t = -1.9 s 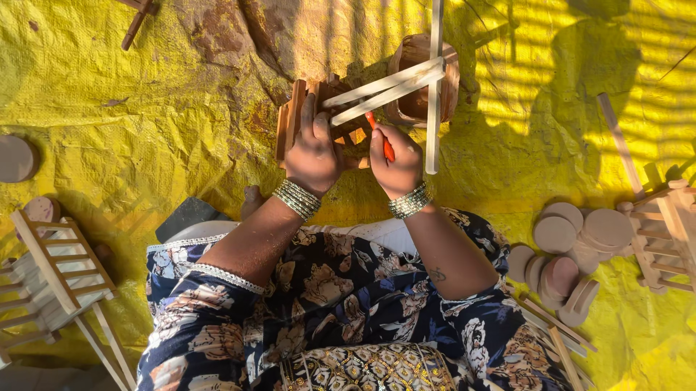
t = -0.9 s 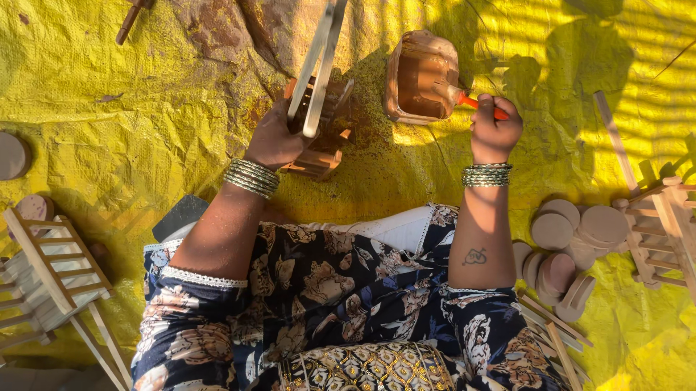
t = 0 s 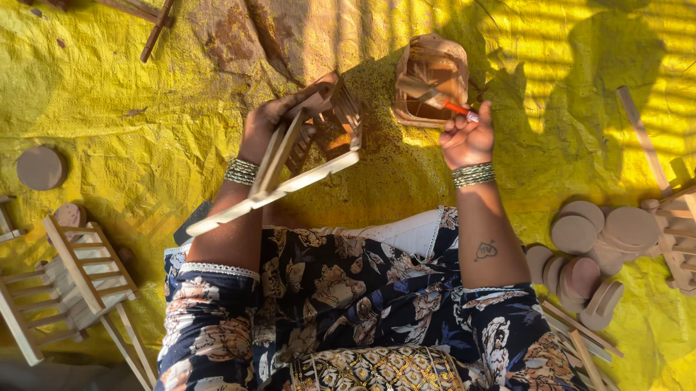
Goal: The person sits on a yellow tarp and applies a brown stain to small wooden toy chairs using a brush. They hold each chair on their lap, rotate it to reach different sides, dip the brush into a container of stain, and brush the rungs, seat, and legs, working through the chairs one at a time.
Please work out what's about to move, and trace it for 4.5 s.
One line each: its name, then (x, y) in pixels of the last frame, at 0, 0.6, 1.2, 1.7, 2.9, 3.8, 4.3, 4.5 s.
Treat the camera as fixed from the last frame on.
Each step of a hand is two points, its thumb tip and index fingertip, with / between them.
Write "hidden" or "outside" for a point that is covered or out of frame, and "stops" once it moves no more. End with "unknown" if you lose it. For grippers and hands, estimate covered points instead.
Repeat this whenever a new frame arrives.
wooden toy cart with long shafts: (310, 128) (294, 113) (287, 113) (291, 122) (297, 121) (294, 119) (301, 120) (302, 120)
orange-handled paintbrush: (446, 104) (402, 119) (383, 123) (383, 146) (385, 150) (403, 123) (388, 143) (390, 139)
left hand: (297, 110)/(306, 96) (275, 109)/(258, 76) (254, 95)/(253, 99) (261, 101)/(260, 99) (260, 100)/(253, 88) (246, 96)/(243, 88) (268, 86)/(251, 88) (271, 87)/(254, 88)
right hand: (494, 94)/(466, 104) (439, 108)/(423, 115) (417, 115)/(404, 121) (402, 136)/(396, 140) (401, 143)/(397, 147) (411, 129)/(405, 127) (400, 140)/(397, 143) (399, 143)/(395, 143)

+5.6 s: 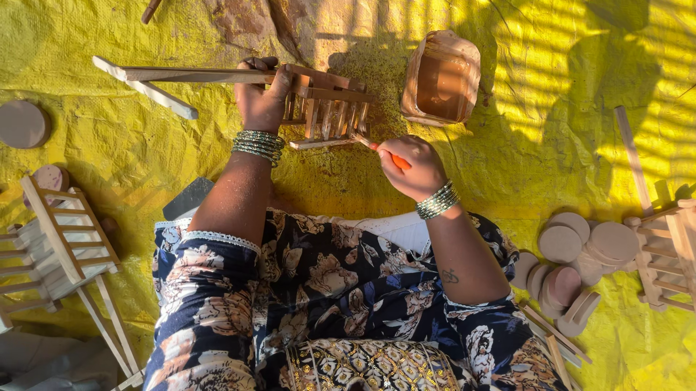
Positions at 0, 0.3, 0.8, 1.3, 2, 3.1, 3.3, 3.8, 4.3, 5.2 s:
wooden toy cart with long shafts: (310, 100) (306, 99) (303, 101) (298, 102) (288, 101) (281, 87) (284, 86) (287, 86) (290, 85) (294, 83)
orange-handled paintbrush: (380, 150) (385, 137) (381, 146) (388, 155) (390, 142) (357, 133) (334, 152) (336, 152) (355, 142) (368, 139)
left hand: (287, 62)/(265, 60) (279, 61)/(258, 59) (279, 63)/(258, 62) (270, 59)/(251, 58) (258, 61)/(242, 58) (232, 54)/(225, 64) (235, 52)/(234, 64) (241, 55)/(233, 60) (246, 53)/(229, 58) (254, 54)/(238, 66)
right hand: (382, 151)/(381, 151) (391, 152)/(391, 132) (388, 162)/(383, 147) (389, 166)/(385, 156) (399, 156)/(394, 146) (356, 156)/(358, 139) (347, 170)/(344, 157) (350, 165)/(346, 155) (371, 145)/(369, 154) (387, 147)/(387, 158)

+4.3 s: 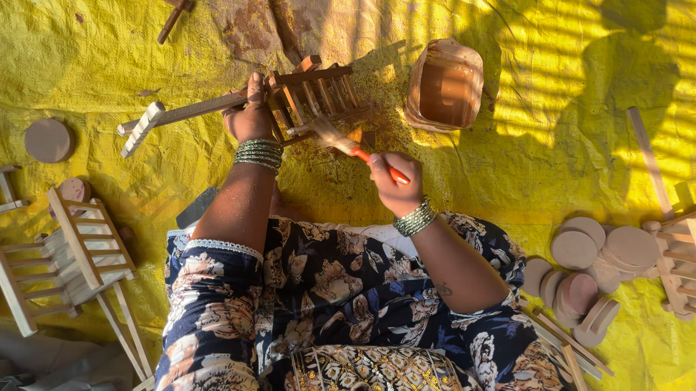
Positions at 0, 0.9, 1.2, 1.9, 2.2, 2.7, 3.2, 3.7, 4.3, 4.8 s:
wooden toy cart with long shafts: (296, 100) (300, 98) (300, 98) (313, 112) (319, 113) (314, 108) (314, 106) (316, 106) (311, 104) (319, 107)
orange-handled paintbrush: (359, 153) (370, 150) (381, 148) (381, 155) (381, 156) (472, 124) (471, 123) (482, 118) (368, 142) (392, 153)
left hand: (253, 72)/(238, 77) (262, 73)/(247, 84) (260, 69)/(244, 82) (287, 82)/(264, 83) (296, 85)/(274, 76) (283, 82)/(272, 83) (291, 81)/(275, 81) (290, 82)/(274, 79) (287, 80)/(272, 74) (302, 90)/(283, 80)
right hand: (375, 156)/(373, 165) (389, 158)/(390, 168) (388, 150)/(395, 165) (391, 154)/(391, 166) (392, 154)/(395, 165) (475, 112)/(477, 129) (499, 113)/(491, 130) (495, 108)/(488, 111) (380, 159)/(377, 151) (393, 160)/(389, 155)

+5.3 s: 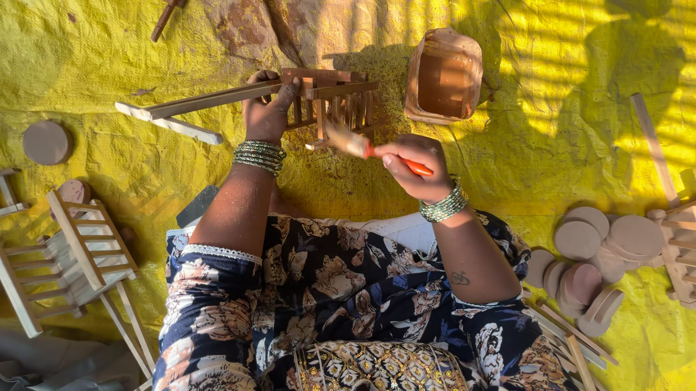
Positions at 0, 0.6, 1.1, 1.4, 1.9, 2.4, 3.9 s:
orange-handled paintbrush: (375, 151) (377, 145) (394, 144) (389, 150) (380, 151) (391, 140) (392, 141)
right hand: (391, 156)/(385, 152) (397, 149)/(389, 144) (397, 145)/(392, 143) (391, 153)/(387, 152) (387, 156)/(385, 153) (398, 143)/(396, 144) (392, 142)/(396, 142)

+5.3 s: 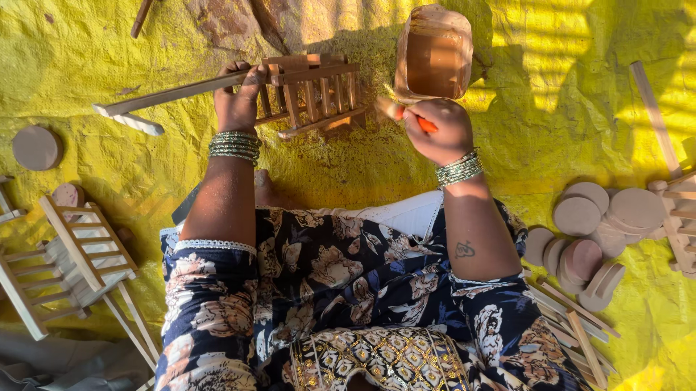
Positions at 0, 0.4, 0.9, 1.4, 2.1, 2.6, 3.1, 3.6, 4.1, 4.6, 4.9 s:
wooden toy cart with long shafts: (294, 91) (290, 91) (293, 89) (308, 90) (321, 96) (321, 98) (320, 91) (304, 79) (297, 81) stops
orange-handled paintbrush: (405, 114) (373, 110) (365, 123) (354, 143) (371, 157) (360, 168) (356, 164) (362, 141) (350, 145) (351, 143) (348, 153)
left hand: (261, 66)/(247, 62) (262, 64)/(248, 61) (267, 67)/(251, 64) (290, 76)/(270, 66) (323, 97)/(299, 75) (324, 99)/(300, 78) (316, 95)/(291, 73) (311, 95)/(280, 62) (303, 91)/(271, 67) (299, 87)/(268, 65) (296, 87)/(264, 65)
right hand: (400, 111)/(406, 116) (381, 121)/(381, 114) (384, 127)/(379, 123) (364, 157)/(364, 144) (376, 164)/(376, 161) (368, 174)/(365, 170) (365, 169)/(363, 166) (367, 146)/(364, 142) (350, 156)/(346, 146) (356, 159)/(353, 153) (351, 166)/(345, 158)

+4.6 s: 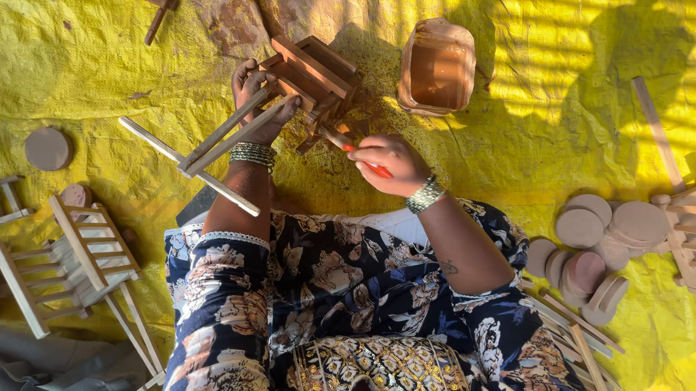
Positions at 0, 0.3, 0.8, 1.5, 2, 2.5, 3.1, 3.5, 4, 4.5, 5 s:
wooden toy cart with long shafts: (302, 87) (301, 86) (301, 86) (301, 81) (279, 70) (276, 69) (278, 68) (295, 73) (318, 91) stops
orange-handled paintbrush: (353, 151) (351, 160) (353, 162) (334, 179) (342, 141) (342, 137) (350, 144) (383, 125) (378, 135) (374, 148) (367, 155)
left hand: (304, 95)/(275, 73) (301, 95)/(271, 73) (303, 91)/(272, 72) (299, 85)/(269, 69) (250, 61)/(243, 69) (249, 60)/(240, 73) (250, 58)/(241, 68) (276, 71)/(255, 71) (316, 101)/(292, 78) stops
right hand: (359, 167)/(356, 160) (353, 173)/(348, 166) (358, 171)/(353, 163) (344, 188)/(332, 184) (347, 165)/(341, 149) (346, 159)/(340, 142) (355, 167)/(347, 152) (388, 144)/(383, 126) (378, 140)/(371, 129) (370, 150)/(364, 145) (363, 158)/(357, 151)

